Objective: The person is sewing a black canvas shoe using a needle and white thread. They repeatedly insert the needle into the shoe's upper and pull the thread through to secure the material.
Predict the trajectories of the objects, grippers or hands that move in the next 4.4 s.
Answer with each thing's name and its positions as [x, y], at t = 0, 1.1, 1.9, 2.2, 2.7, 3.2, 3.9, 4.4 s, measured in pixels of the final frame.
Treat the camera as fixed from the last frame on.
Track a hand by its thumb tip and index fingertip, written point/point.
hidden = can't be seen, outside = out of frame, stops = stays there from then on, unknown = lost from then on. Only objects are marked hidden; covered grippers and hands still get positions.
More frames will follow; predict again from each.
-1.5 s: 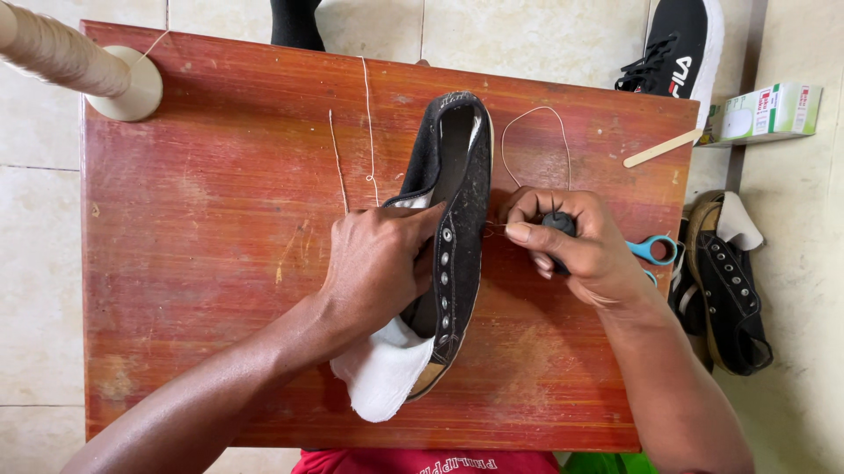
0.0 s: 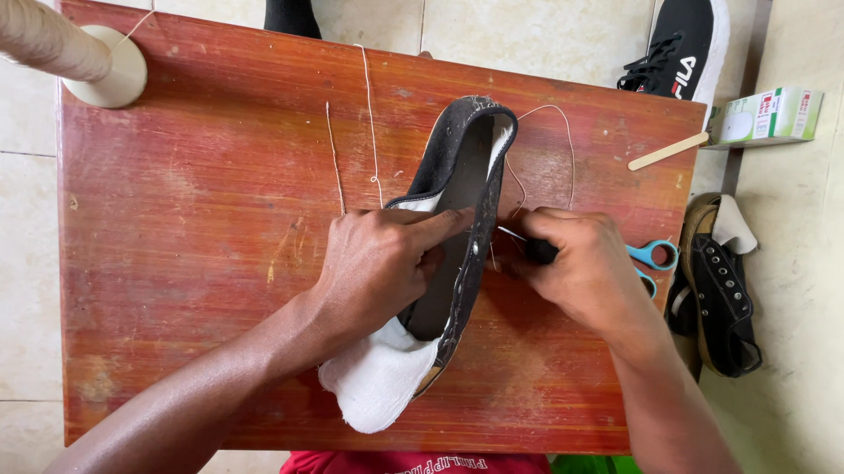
black-handled stitching needle (awl): [538, 249] [768, 226] [582, 222] [602, 263] [749, 232] [721, 202] [557, 235] [561, 247]
white sewing thread: [521, 200] [614, 209] [532, 213] [538, 223] [581, 243] [557, 214] [513, 218] [501, 240]
left hand: [429, 245]/[472, 218] [427, 260]/[456, 233] [429, 260]/[450, 238] [427, 262]/[452, 236] [429, 262]/[449, 240] [426, 261]/[445, 241] [426, 258]/[455, 240] [414, 235]/[424, 233]
right hand: [513, 263]/[516, 250] [835, 173]/[815, 143] [547, 218]/[557, 213] [556, 274]/[567, 275] [841, 213]/[832, 225] [750, 138]/[739, 123] [534, 223]/[526, 226] [523, 249]/[535, 243]

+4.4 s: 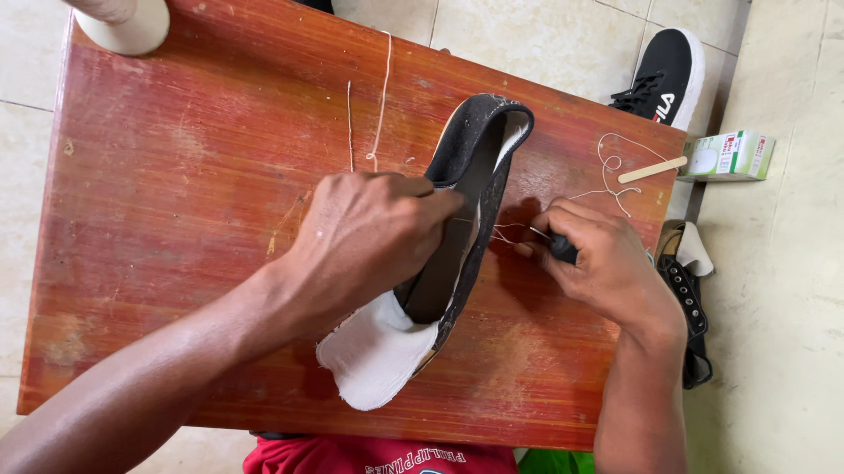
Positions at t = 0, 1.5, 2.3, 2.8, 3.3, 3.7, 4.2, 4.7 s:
black canvas shoe with white tongue: [446, 248] [460, 245] [483, 242] [471, 239] [467, 236] [465, 237] [474, 245] [471, 249]
black-handled stitching needle (awl): [561, 246] [566, 247] [566, 238] [554, 246] [563, 245] [562, 245] [544, 241] [513, 229]
white sewing thread: [508, 233] [504, 236] [516, 227] [507, 229] [514, 226] [513, 226] [607, 199] [607, 199]
left hand: [428, 219]/[437, 218] [445, 251]/[466, 233] [477, 227]/[497, 217] [485, 238]/[459, 246] [483, 236]/[468, 239] [482, 237]/[463, 240] [496, 246]/[468, 248] [497, 251]/[473, 250]
right hand: [525, 245]/[537, 241] [527, 251]/[537, 253] [533, 234]/[549, 241] [536, 249]/[536, 234] [541, 249]/[538, 231] [540, 249]/[535, 230] [530, 242]/[534, 228] [495, 237]/[511, 219]

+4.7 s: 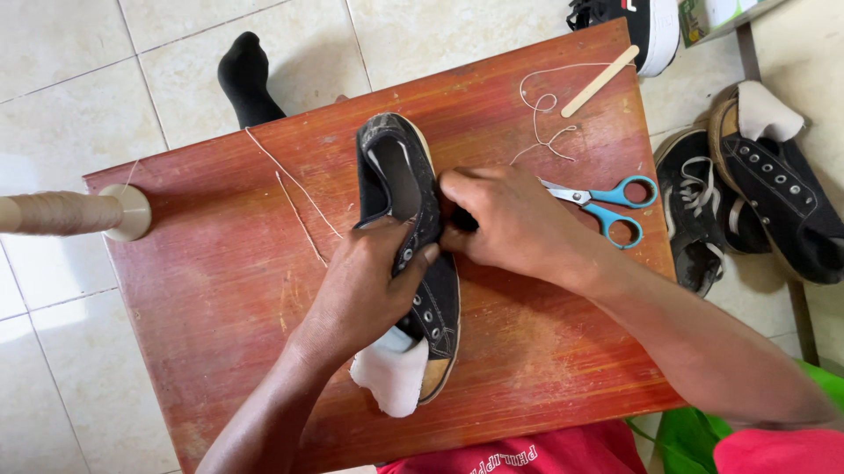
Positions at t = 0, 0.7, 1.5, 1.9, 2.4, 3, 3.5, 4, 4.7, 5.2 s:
black canvas shoe with white tongue: [413, 261] [402, 265] [403, 264] [414, 260] [414, 260] [401, 257] [354, 263] [357, 261] [377, 258] [384, 261]
black-handled stitching needle (awl): [460, 217] [477, 217] [477, 214] [477, 216] [476, 213] [488, 208] [505, 202] [509, 198] [494, 210] [539, 178]
white sewing thread: [541, 141] [288, 208] [324, 197] [339, 210] [342, 210] [353, 198] [386, 194] [398, 191] [376, 198] [511, 193]
left hand: [438, 252]/[417, 260] [384, 247]/[379, 251] [394, 234]/[401, 231] [399, 239]/[412, 243] [397, 260]/[409, 238] [396, 248]/[423, 204] [397, 231]/[399, 229] [403, 235]/[415, 240] [392, 241]/[414, 227] [391, 233]/[417, 194]
right hand: [448, 232]/[451, 210] [470, 232]/[467, 212] [459, 235]/[470, 212] [459, 236]/[471, 213] [461, 234]/[470, 211] [466, 229]/[468, 206] [489, 210]/[493, 209] [500, 202]/[495, 211] [492, 210]/[476, 212] [501, 207]/[526, 186]

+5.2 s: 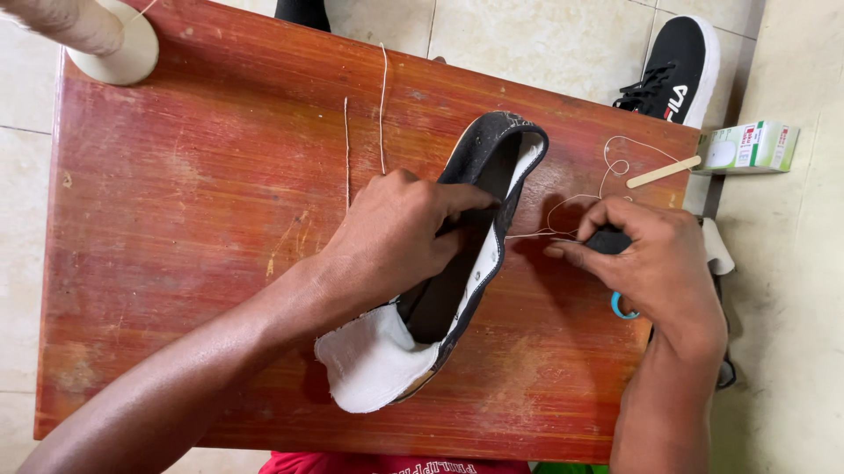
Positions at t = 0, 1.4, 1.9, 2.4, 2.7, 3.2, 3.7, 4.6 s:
black canvas shoe with white tongue: [459, 261] [457, 265] [456, 265] [451, 264] [456, 274] [468, 279] stops
black-handled stitching needle (awl): [604, 240] [601, 245] [579, 257] [608, 252] [682, 269] [761, 331] [672, 240] [687, 214]
white sewing thread: [534, 234] [538, 234] [527, 237] [535, 251] [579, 240] [647, 274] [574, 263] [615, 200]
left hand: [455, 231]/[495, 205] [436, 251]/[448, 240] [442, 243]/[451, 237] [434, 242]/[459, 227] [477, 213]/[496, 198] [599, 297]/[578, 290] [487, 375]/[475, 369] outside
right hand: [553, 249]/[587, 241] [564, 244]/[560, 229] [558, 261]/[540, 244] [559, 256]/[572, 262] [677, 237]/[663, 250] [760, 323]/[730, 314] [676, 171]/[674, 187] [669, 197]/[668, 196]

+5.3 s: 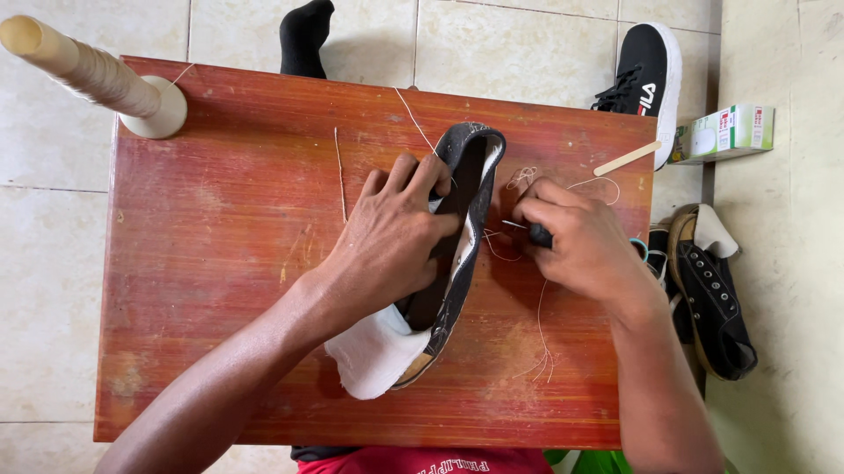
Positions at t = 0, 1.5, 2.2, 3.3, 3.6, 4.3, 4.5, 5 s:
black canvas shoe with white tongue: [439, 259] [449, 262] [457, 255] [454, 245] [452, 246] [453, 247] [455, 249] [454, 257]
black-handled stitching needle (awl): [537, 234] [542, 242] [545, 243] [557, 239] [554, 237] [552, 236] [541, 237] [513, 233]
white sewing thread: [498, 241] [508, 239] [505, 243] [515, 229] [509, 229] [508, 231] [502, 234] [557, 320]
left hand: [430, 251]/[440, 243] [485, 238]/[479, 231] [450, 243]/[470, 233] [468, 221]/[462, 231] [466, 222]/[463, 229] [469, 223]/[470, 229] [474, 229]/[471, 238] [483, 243]/[479, 246]
right hand: [532, 241]/[521, 229] [510, 247]/[531, 252] [519, 256]/[540, 246] [529, 243]/[523, 231] [524, 240]/[521, 226] [522, 236]/[519, 226] [518, 238]/[520, 233] [488, 238]/[510, 226]

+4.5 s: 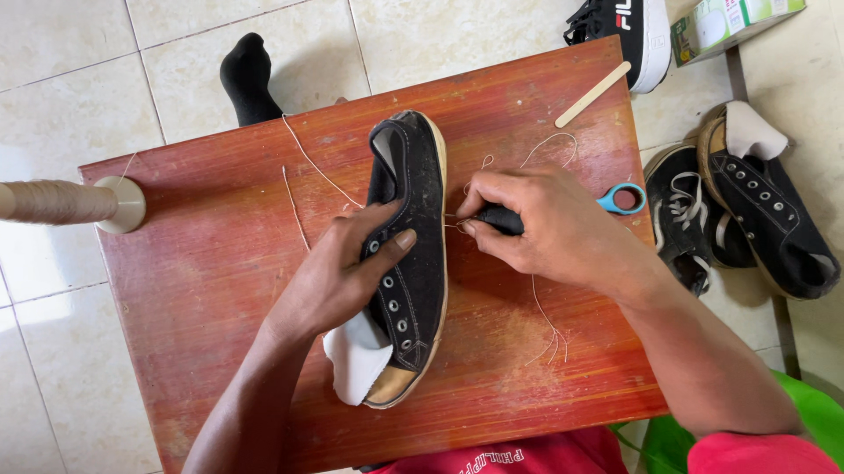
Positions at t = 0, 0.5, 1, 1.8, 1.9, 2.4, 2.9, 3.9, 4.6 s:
black-handled stitching needle (awl): [496, 219] [478, 216] [485, 214] [486, 214] [486, 214] [484, 213] [482, 215] [531, 197] [511, 210]
white sewing thread: [455, 226] [540, 300] [349, 227] [344, 203] [345, 188] [350, 192] [345, 197] [481, 212] [474, 216]
left hand: [414, 235]/[421, 241] [440, 240]/[440, 243] [309, 239]/[306, 223] [381, 276]/[387, 267] [407, 233]/[409, 224] [411, 236]/[431, 222] [389, 246]/[416, 219] [412, 247]/[421, 227] [402, 252]/[422, 219]
right hand: [472, 226]/[472, 221] [454, 228]/[472, 210] [476, 230]/[462, 211] [483, 229]/[477, 213] [461, 233]/[479, 208] [455, 233]/[466, 209] [461, 235]/[470, 212] [493, 227]/[526, 201] [465, 230]/[484, 214]

